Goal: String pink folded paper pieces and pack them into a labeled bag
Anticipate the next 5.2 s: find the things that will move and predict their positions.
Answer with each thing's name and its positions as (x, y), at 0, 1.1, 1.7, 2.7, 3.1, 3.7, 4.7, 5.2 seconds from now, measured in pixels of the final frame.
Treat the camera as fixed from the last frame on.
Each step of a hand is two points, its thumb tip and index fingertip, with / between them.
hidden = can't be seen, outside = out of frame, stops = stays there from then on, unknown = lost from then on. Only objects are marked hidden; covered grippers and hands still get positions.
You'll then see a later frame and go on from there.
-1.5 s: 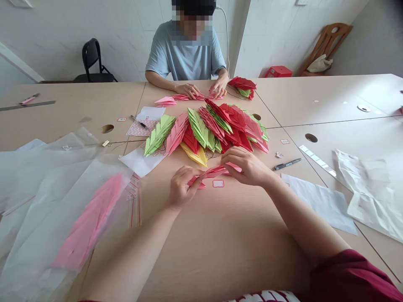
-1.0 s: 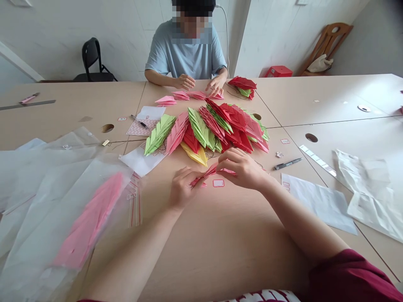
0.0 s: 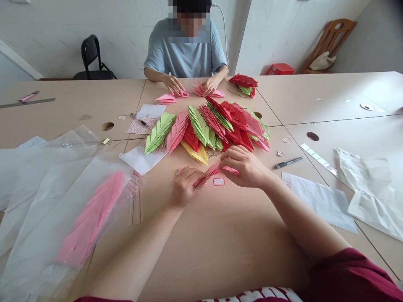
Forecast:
left hand: (208, 178)/(207, 179) (209, 179)/(209, 179) (211, 184)/(214, 184) (210, 181)/(213, 180) (207, 179)/(209, 181) (206, 176)/(207, 174) (214, 177)/(215, 174) (215, 178)/(214, 177)
right hand: (223, 170)/(222, 171) (224, 171)/(221, 172) (221, 177)/(218, 180) (218, 177)/(217, 179) (225, 170)/(223, 171) (235, 164)/(233, 164) (222, 174)/(221, 176) (223, 175)/(222, 177)

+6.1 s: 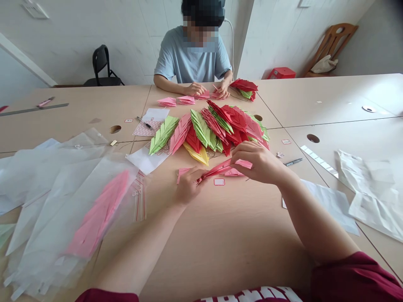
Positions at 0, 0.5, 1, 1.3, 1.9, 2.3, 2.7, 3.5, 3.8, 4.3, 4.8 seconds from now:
left hand: (211, 176)/(211, 176) (209, 176)/(210, 175) (210, 178)/(204, 185) (212, 180)/(201, 189) (214, 180)/(212, 188) (215, 181)/(212, 190) (215, 184)/(211, 192) (208, 175)/(202, 184) (211, 178)/(207, 185) (209, 179)/(205, 187) (205, 176)/(203, 183)
right hand: (234, 166)/(233, 167) (230, 171)/(225, 169) (213, 178)/(210, 175) (212, 179)/(210, 177) (216, 180)/(217, 177) (222, 175)/(223, 176) (232, 164)/(230, 164) (222, 170)/(220, 172) (217, 174)/(218, 179) (223, 169)/(224, 173) (230, 160)/(228, 163)

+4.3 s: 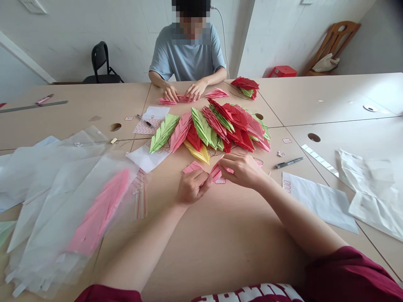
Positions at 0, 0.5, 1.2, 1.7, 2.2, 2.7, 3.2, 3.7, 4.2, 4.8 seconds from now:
left hand: (209, 177)/(205, 186) (205, 174)/(203, 181) (203, 170)/(202, 172) (209, 174)/(213, 168) (210, 174)/(214, 169) (210, 177)/(216, 172) (212, 178)/(217, 175) (211, 178)/(217, 176) (211, 176)/(214, 173) (213, 178)/(213, 177)
right hand: (224, 167)/(225, 172) (231, 158)/(228, 162) (223, 159)/(224, 164) (229, 154)/(230, 164) (224, 169)/(221, 170) (221, 172)/(219, 174) (218, 177)/(216, 177) (224, 172)/(223, 173) (222, 173)/(220, 168) (221, 173)/(218, 176)

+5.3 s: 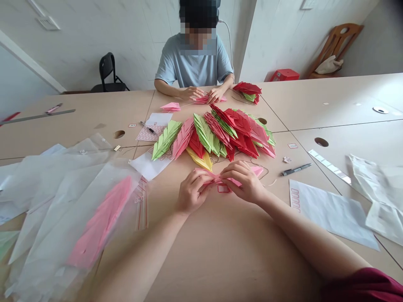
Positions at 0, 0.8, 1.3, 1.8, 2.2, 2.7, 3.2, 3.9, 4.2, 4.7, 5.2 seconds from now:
pink folded paper bunch: (218, 179) (219, 180) (218, 179) (218, 182) (217, 180) (218, 179) (221, 178) (222, 183) (220, 184) (228, 179) (221, 182)
left hand: (213, 184)/(215, 180) (214, 185)/(219, 182) (214, 185)/(219, 180) (215, 187)/(220, 185) (214, 185)/(218, 178) (214, 185)/(218, 182) (215, 187)/(217, 187) (215, 187)/(219, 183) (218, 191)/(224, 188) (215, 186)/(218, 184) (216, 186)/(220, 184)
right hand: (224, 181)/(221, 181) (225, 185)/(223, 181) (224, 185)/(220, 182) (223, 186)/(221, 185) (226, 182)/(221, 182) (221, 185)/(218, 184) (229, 178)/(226, 180) (225, 184)/(222, 185) (226, 188)/(223, 189) (231, 184)/(227, 177) (223, 183)/(222, 185)

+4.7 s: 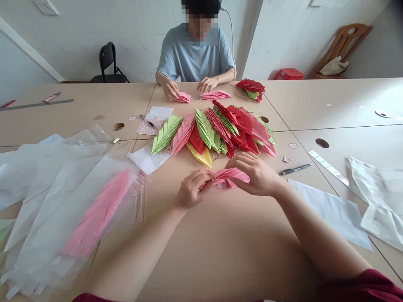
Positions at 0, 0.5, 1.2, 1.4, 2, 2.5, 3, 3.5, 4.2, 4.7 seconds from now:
pink folded paper bunch: (227, 175) (220, 178) (216, 178) (217, 178) (219, 179) (220, 181) (220, 177) (220, 178) (200, 170) (202, 167)
stack of pink folded paper on a string: (256, 168) (256, 168) (256, 168) (256, 168) (256, 168) (256, 168) hidden hidden (230, 179) (234, 179)
left hand: (213, 182)/(217, 180) (215, 182)/(219, 180) (218, 182)/(213, 183) (215, 181)/(216, 178) (217, 184)/(216, 183) (220, 186)/(221, 189) (216, 180)/(219, 174) (215, 183)/(219, 177) (190, 168)/(194, 166) (189, 166)/(193, 164)
right hand: (230, 180)/(227, 173) (222, 179)/(220, 181) (224, 178)/(222, 181) (225, 178)/(223, 180) (222, 179)/(223, 181) (221, 181)/(221, 184) (224, 178)/(226, 179) (227, 177)/(223, 176) (222, 188)/(216, 166) (228, 175)/(224, 169)

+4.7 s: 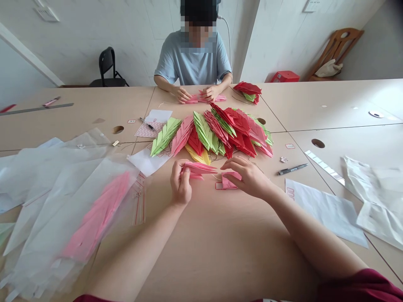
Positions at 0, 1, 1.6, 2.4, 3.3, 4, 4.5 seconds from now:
pink folded paper bunch: (200, 169) (217, 173) (220, 177) (224, 170) (225, 178) stops
left hand: (188, 168)/(192, 166) (211, 181)/(214, 177) (214, 185)/(219, 181) (210, 180)/(212, 177) (216, 186)/(223, 182) (216, 184)/(214, 185) (217, 184)/(212, 188)
right hand: (226, 175)/(222, 170) (232, 174)/(228, 176) (229, 178)/(223, 179) (250, 162)/(244, 162) (229, 179)/(229, 185) (229, 180)/(226, 181) (238, 178)/(236, 179)

